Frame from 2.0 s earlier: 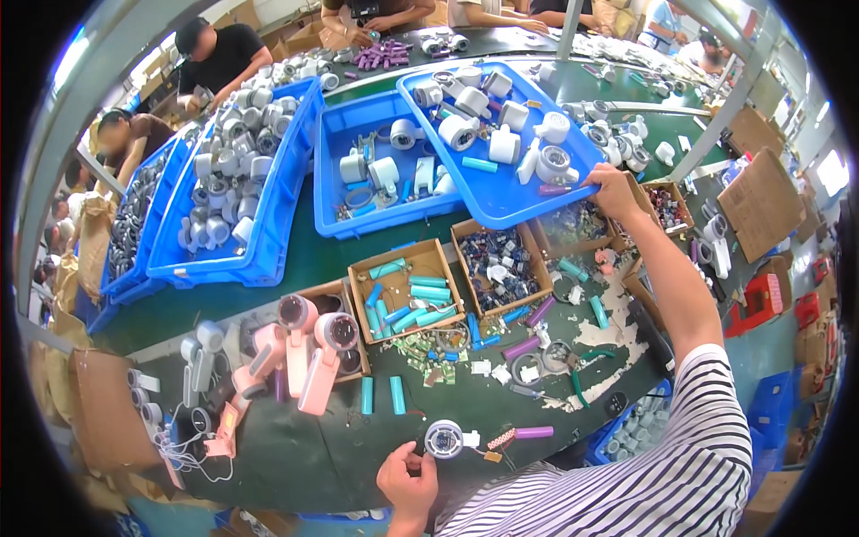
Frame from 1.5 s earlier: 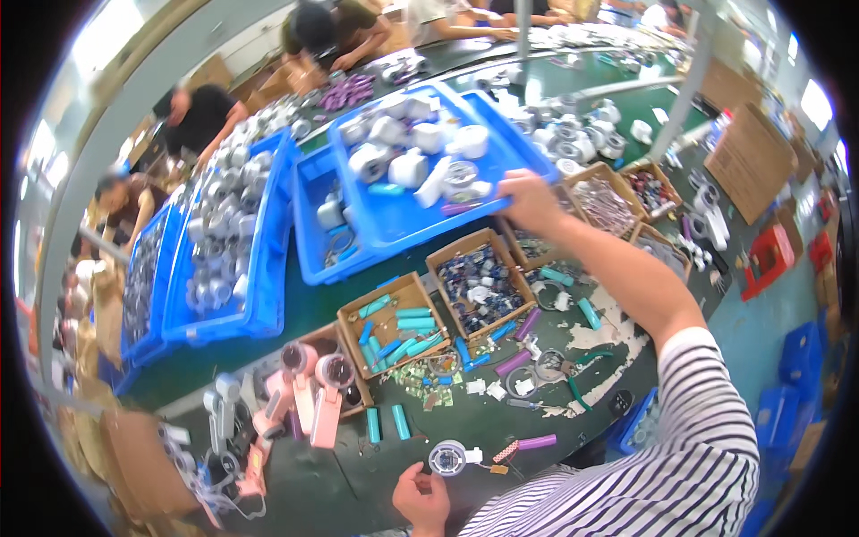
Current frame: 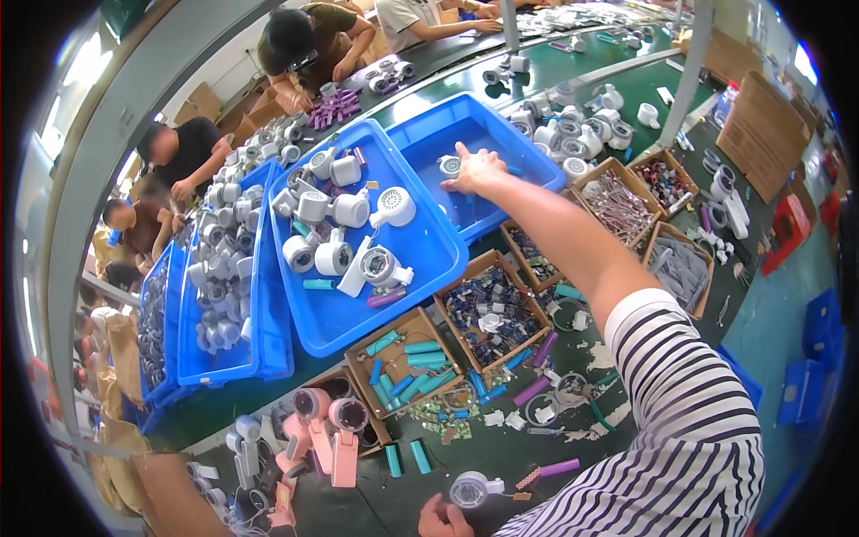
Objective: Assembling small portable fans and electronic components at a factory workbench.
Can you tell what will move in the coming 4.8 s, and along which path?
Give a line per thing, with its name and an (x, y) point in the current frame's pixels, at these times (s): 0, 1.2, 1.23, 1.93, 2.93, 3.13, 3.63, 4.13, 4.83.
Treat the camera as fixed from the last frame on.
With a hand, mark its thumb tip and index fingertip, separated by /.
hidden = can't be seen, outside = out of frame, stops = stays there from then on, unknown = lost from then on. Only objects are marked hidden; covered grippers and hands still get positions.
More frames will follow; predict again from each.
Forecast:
small white fan head: (450, 165) hidden hidden (340, 256) (662, 110) hidden hidden hidden hidden
left hand: (452, 504)/(436, 494) (448, 500)/(431, 490) (447, 500)/(429, 490) (446, 498)/(430, 488) (425, 499)/(415, 482) (423, 501)/(410, 484) (421, 494)/(407, 481) (425, 510)/(409, 492) (456, 506)/(417, 493)
right hand: (449, 190)/(464, 148) (331, 306)/(316, 282) (328, 306)/(317, 290) (366, 311)/(340, 272) (676, 165)/(673, 120) (671, 131)/(666, 86) (675, 98)/(673, 62) (643, 108)/(644, 81) (581, 463)/(578, 445)

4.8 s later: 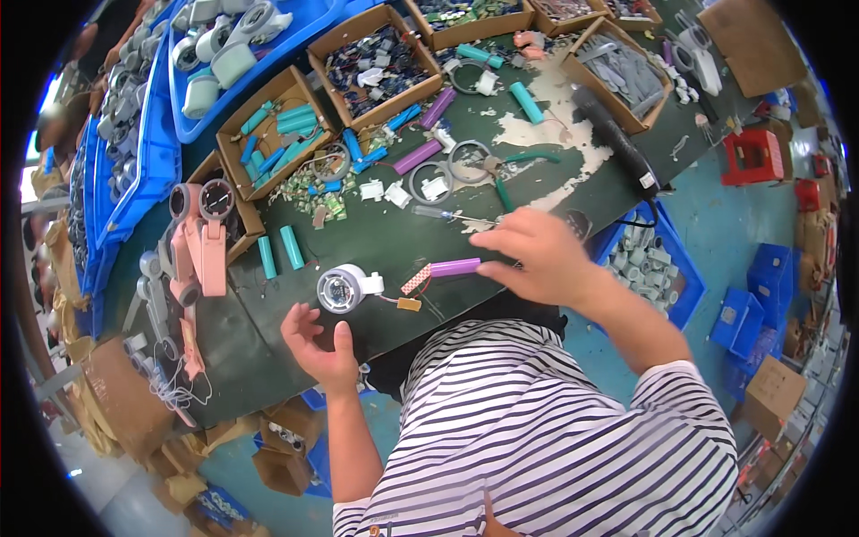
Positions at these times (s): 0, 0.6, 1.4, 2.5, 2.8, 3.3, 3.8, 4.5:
left hand: (342, 323)/(298, 305) (330, 321)/(293, 303) (170, 158)/(161, 152) (237, 281)/(216, 267) (239, 278)/(210, 256) (307, 290)/(278, 269) (371, 318)/(306, 303) (347, 322)/(298, 310)
right hand: (485, 271)/(480, 241) (452, 282)/(451, 262) (489, 60)/(488, 44) (580, 140)/(575, 116) (732, 66)/(708, 53) (585, 147)/(575, 137) (497, 263)/(501, 245) (435, 217)/(428, 196)

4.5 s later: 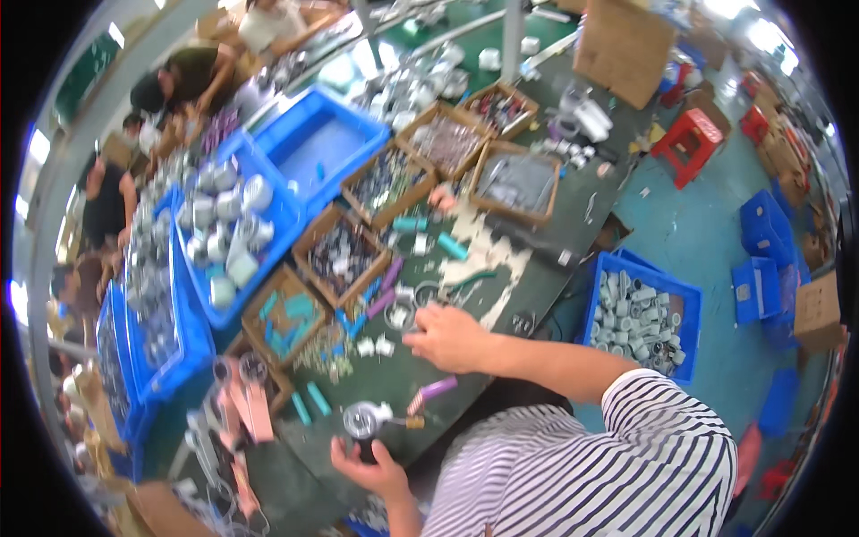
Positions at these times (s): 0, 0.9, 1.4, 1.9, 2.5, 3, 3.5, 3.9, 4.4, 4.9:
bunch of white handle shells: hidden hidden (438, 42) (438, 42) (438, 42) (432, 42) (433, 43) (395, 48) (365, 97) (332, 163)
left hand: (376, 443)/(335, 440) (356, 361)/(323, 349) (365, 223)/(339, 213) (361, 207)/(337, 198) (354, 196)/(332, 185) (350, 197)/(330, 185) (353, 202)/(333, 187) (365, 263)/(336, 225) (367, 320)/(338, 293) (362, 109)/(354, 116)
right hand: (420, 350)/(411, 337) (459, 13)/(465, 33) (463, 13)/(470, 30) (453, 46)/(467, 41) (461, 58)/(474, 46) (438, 37)/(440, 41) (433, 46)/(434, 45) (371, 33)/(369, 34) (300, 180)/(310, 173) (415, 41)/(414, 49)

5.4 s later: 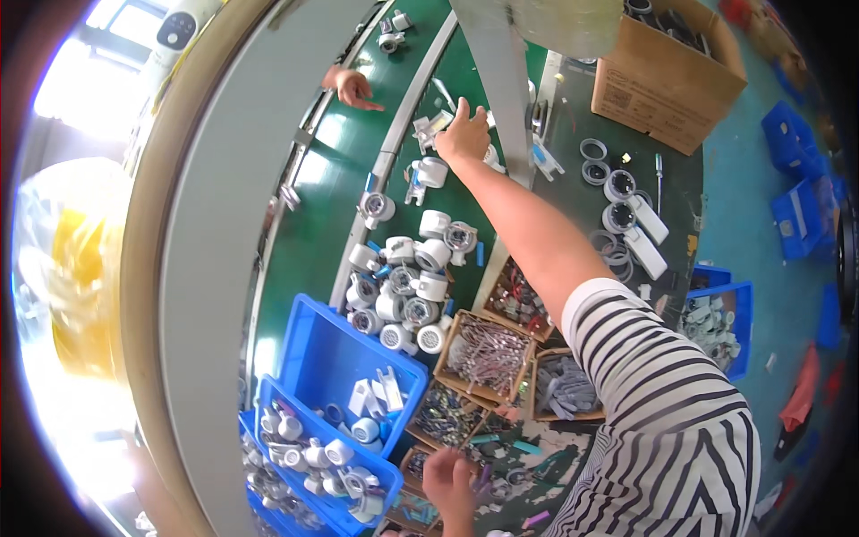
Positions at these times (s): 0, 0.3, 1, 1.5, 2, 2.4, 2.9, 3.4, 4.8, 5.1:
bunch of white handle shells with LED panels: (432, 129) (432, 129) (419, 127) (361, 183) (374, 440) (425, 484) (438, 475) stops
bunch of white handle shells with yellow LED panels: hidden hidden hidden hidden hidden hidden (479, 143) (479, 143) (431, 104) (463, 101)
white fan handle shell: hidden (452, 167) (452, 167) (452, 167) (452, 167) (452, 167) (452, 167) (452, 167) (452, 167) (434, 169)
left hand: (462, 460)/(450, 453) (428, 492)/(413, 485) (433, 496)/(418, 490) (451, 514)/(436, 508) (471, 526)/(460, 521) (498, 513)/(488, 508) (491, 514)/(481, 508) (499, 502)/(488, 494) (466, 358)/(465, 346) (448, 176)/(455, 163)
right hand: (446, 127)/(464, 97) (410, 120)/(447, 89) (421, 131)/(422, 125) (345, 169)/(331, 153) (373, 446)/(352, 435) (442, 490)/(426, 489) (575, 327)/(581, 310) (522, 103)/(510, 80) (440, 118)/(435, 105) (493, 77)/(492, 62)

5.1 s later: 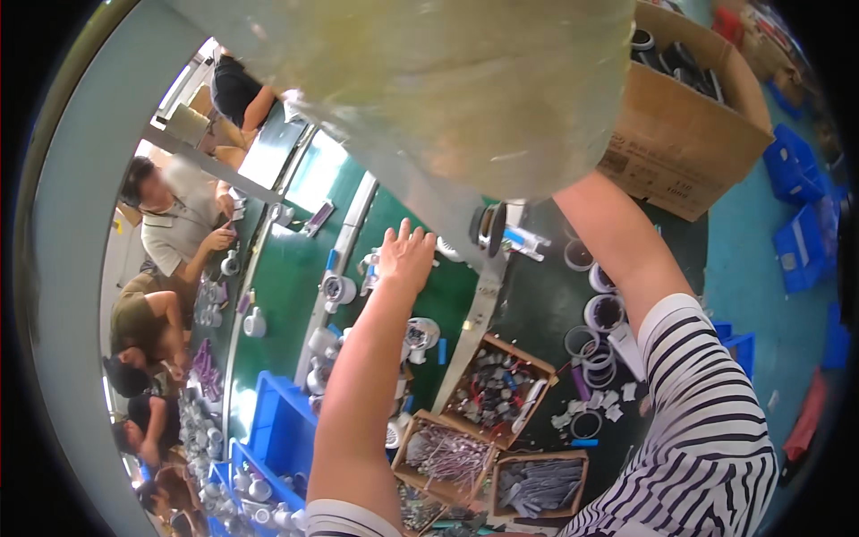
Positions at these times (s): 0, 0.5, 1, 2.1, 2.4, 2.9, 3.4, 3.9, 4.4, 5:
bunch of white handle shells with yellow LED panels: (431, 170) (483, 164) (593, 173) outside outside outside stops
white fan handle shell: (396, 252) (355, 264) (345, 516) outside outside outside outside outside outside outside
left hand: (417, 253)/(426, 238) (366, 280)/(348, 254) (328, 526)/(327, 493) outside outside outside outside outside outside outside
right hand: (470, 135)/(470, 117) (497, 174)/(499, 162) (589, 172)/(575, 132) outside/(436, 520) outside outside outside outside outside outside

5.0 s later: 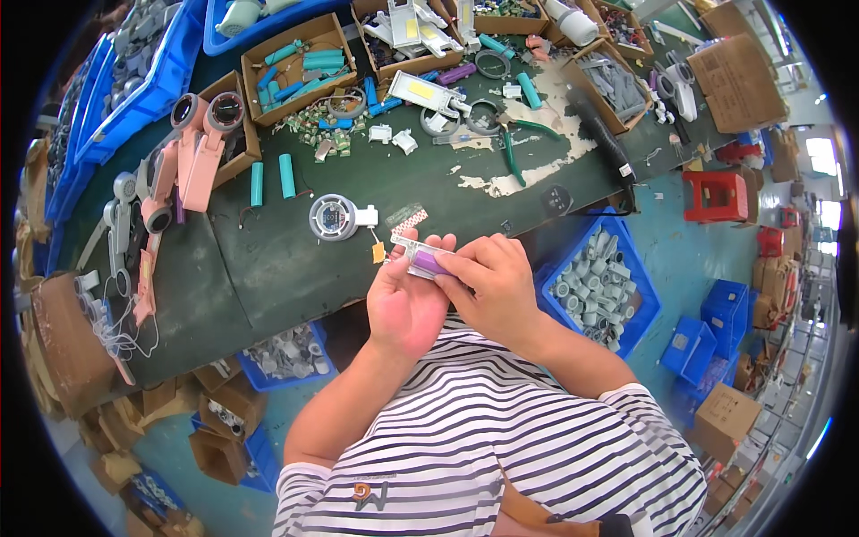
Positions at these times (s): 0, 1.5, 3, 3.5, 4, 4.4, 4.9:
fan head wired to a purple battery: (333, 217) outside hidden hidden hidden hidden hidden
white fan handle shell: (427, 260) outside hidden hidden hidden hidden hidden
white fan with open handle and battery: (578, 28) (578, 28) (578, 28) (621, 1) (499, 127) (431, 167) (420, 185)
left hand: (404, 258)/(412, 232) (383, 255)/(372, 238) (370, 233)/(363, 221) (369, 224)/(363, 212) (463, 229)/(408, 152) (402, 249)/(410, 210) (418, 258)/(389, 210)
right hand: (444, 278)/(440, 261) outside (539, 52)/(562, 28) (608, 4)/outside (537, 92)/(487, 121) (460, 147)/(435, 168) (451, 149)/(422, 183)

